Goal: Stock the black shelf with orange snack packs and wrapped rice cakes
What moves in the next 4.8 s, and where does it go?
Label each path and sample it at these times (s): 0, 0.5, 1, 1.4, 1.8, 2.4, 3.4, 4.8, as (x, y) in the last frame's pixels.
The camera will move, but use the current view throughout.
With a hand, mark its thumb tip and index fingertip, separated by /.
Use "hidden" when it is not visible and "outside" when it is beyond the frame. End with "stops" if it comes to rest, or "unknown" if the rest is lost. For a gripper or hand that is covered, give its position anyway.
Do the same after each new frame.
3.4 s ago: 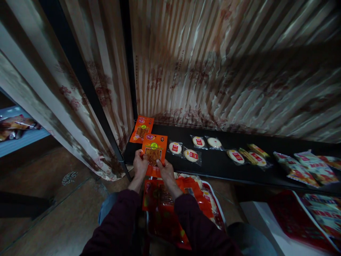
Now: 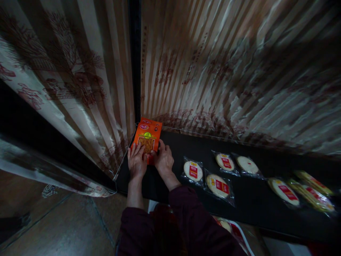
orange snack pack: hidden hidden hidden hidden hidden (173, 252) outside outside
left hand: (145, 155)/(146, 146) (144, 155)/(146, 146) (155, 167)/(160, 164) (175, 222)/(180, 216) (176, 244)/(175, 221) outside/(183, 246) outside outside
right hand: (154, 152)/(158, 141) (152, 152)/(151, 144) (173, 205)/(165, 194) (180, 237)/(172, 218) outside/(182, 232) outside/(199, 255) outside outside

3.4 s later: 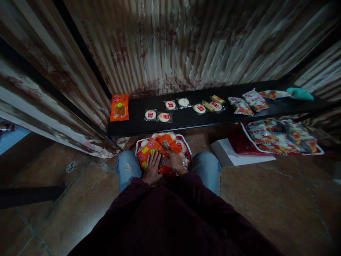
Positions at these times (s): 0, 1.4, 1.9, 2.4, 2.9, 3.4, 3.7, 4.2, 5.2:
orange snack pack: (150, 152) (153, 151) (152, 153) (152, 152) (151, 150) (149, 145) (146, 139) (139, 135) (127, 123)
left hand: (160, 173)/(160, 154) (156, 151)/(157, 149) (151, 152)/(155, 150) (147, 150)/(154, 150) (144, 147)/(148, 145) (143, 147)/(144, 141) (142, 148)/(142, 141) (137, 144)/(136, 139) (124, 129)/(123, 128)
right hand: (165, 155)/(164, 152) (158, 153)/(155, 154) (158, 156)/(155, 153) (157, 153)/(157, 148) (157, 150)/(157, 145) (155, 146)/(155, 142) (152, 140)/(153, 136) (144, 135)/(144, 134) (133, 128)/(132, 126)

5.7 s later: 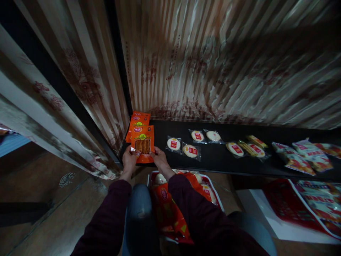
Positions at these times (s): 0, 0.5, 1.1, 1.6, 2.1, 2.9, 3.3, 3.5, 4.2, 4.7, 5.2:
orange snack pack: (142, 144) (140, 137) (138, 133) stops
left hand: (135, 151)/(134, 146) (131, 145)/(130, 138) (131, 139)/(129, 132) (131, 136)/(129, 130) (131, 138)/(130, 131) (138, 137)/(137, 132) (138, 138)/(136, 133) (138, 138)/(136, 133) (138, 140)/(137, 136) (144, 159)/(144, 152) (158, 184)/(157, 173)
right hand: (150, 152)/(147, 148) (147, 145)/(145, 142) (145, 141)/(143, 136) (145, 139)/(144, 135) (144, 139)/(145, 136) (144, 138)/(146, 130) (142, 137)/(141, 130) (142, 137)/(142, 131) (149, 155)/(145, 151) (154, 172)/(150, 169) (168, 190)/(163, 188)

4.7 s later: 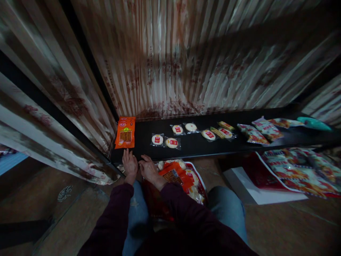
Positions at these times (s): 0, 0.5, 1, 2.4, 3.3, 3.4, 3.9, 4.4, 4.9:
orange snack pack: hidden hidden (158, 187) (164, 195) (165, 196) (165, 195) (165, 189) (162, 176) (160, 176)
left hand: (133, 157)/(132, 152) (148, 176)/(146, 167) (158, 192)/(153, 181) (170, 216)/(163, 192) (165, 191)/(165, 186) (163, 188)/(159, 176) (155, 183)/(141, 172) (160, 185)/(160, 182) (153, 183)/(154, 182)
right hand: (141, 165)/(138, 164) (155, 179)/(151, 178) (165, 188)/(162, 180) (178, 208)/(170, 186) (175, 192)/(169, 182) (174, 190)/(169, 180) (171, 185)/(168, 181) (167, 176)/(166, 178) (166, 179)/(162, 175)

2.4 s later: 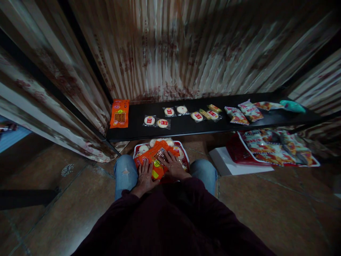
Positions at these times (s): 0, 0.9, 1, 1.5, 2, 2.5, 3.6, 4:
orange snack pack: (153, 165) (153, 164) (153, 163) (153, 159) (152, 149) (149, 149) (142, 146) (134, 148)
left hand: (157, 180)/(152, 163) (153, 159)/(153, 156) (150, 156)/(148, 148) (144, 154)/(133, 146) (149, 156)/(149, 154) (144, 155)/(144, 154) (141, 153)/(139, 147) (132, 149)/(139, 146)
right hand: (164, 173)/(158, 158) (161, 161)/(158, 154) (161, 159)/(157, 152) (158, 155)/(156, 153) (155, 148)/(154, 150) (153, 150)/(151, 148) (145, 151)/(142, 147) (134, 155)/(134, 147)

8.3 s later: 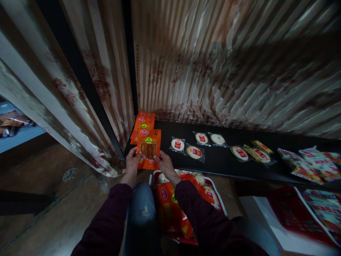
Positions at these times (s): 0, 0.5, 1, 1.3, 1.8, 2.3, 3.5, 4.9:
orange snack pack: (148, 149) (146, 142) (143, 136) (143, 133) (143, 134) (143, 134) (144, 136) (144, 136)
orange snack pack: (169, 208) (169, 208) (169, 208) (169, 208) (169, 208) (169, 208) (169, 208) (172, 221)
left hand: (143, 152)/(140, 148) (139, 145)/(136, 141) (136, 140)/(134, 134) (136, 138)/(135, 132) (139, 138)/(137, 134) (142, 139)/(140, 133) (171, 203)/(168, 186) (170, 195)/(172, 193)
right hand: (154, 156)/(152, 155) (152, 149)/(150, 147) (151, 144)/(150, 141) (150, 142)/(150, 139) (151, 141)/(154, 136) (150, 142)/(151, 135) (180, 207)/(176, 192) (187, 213)/(187, 196)

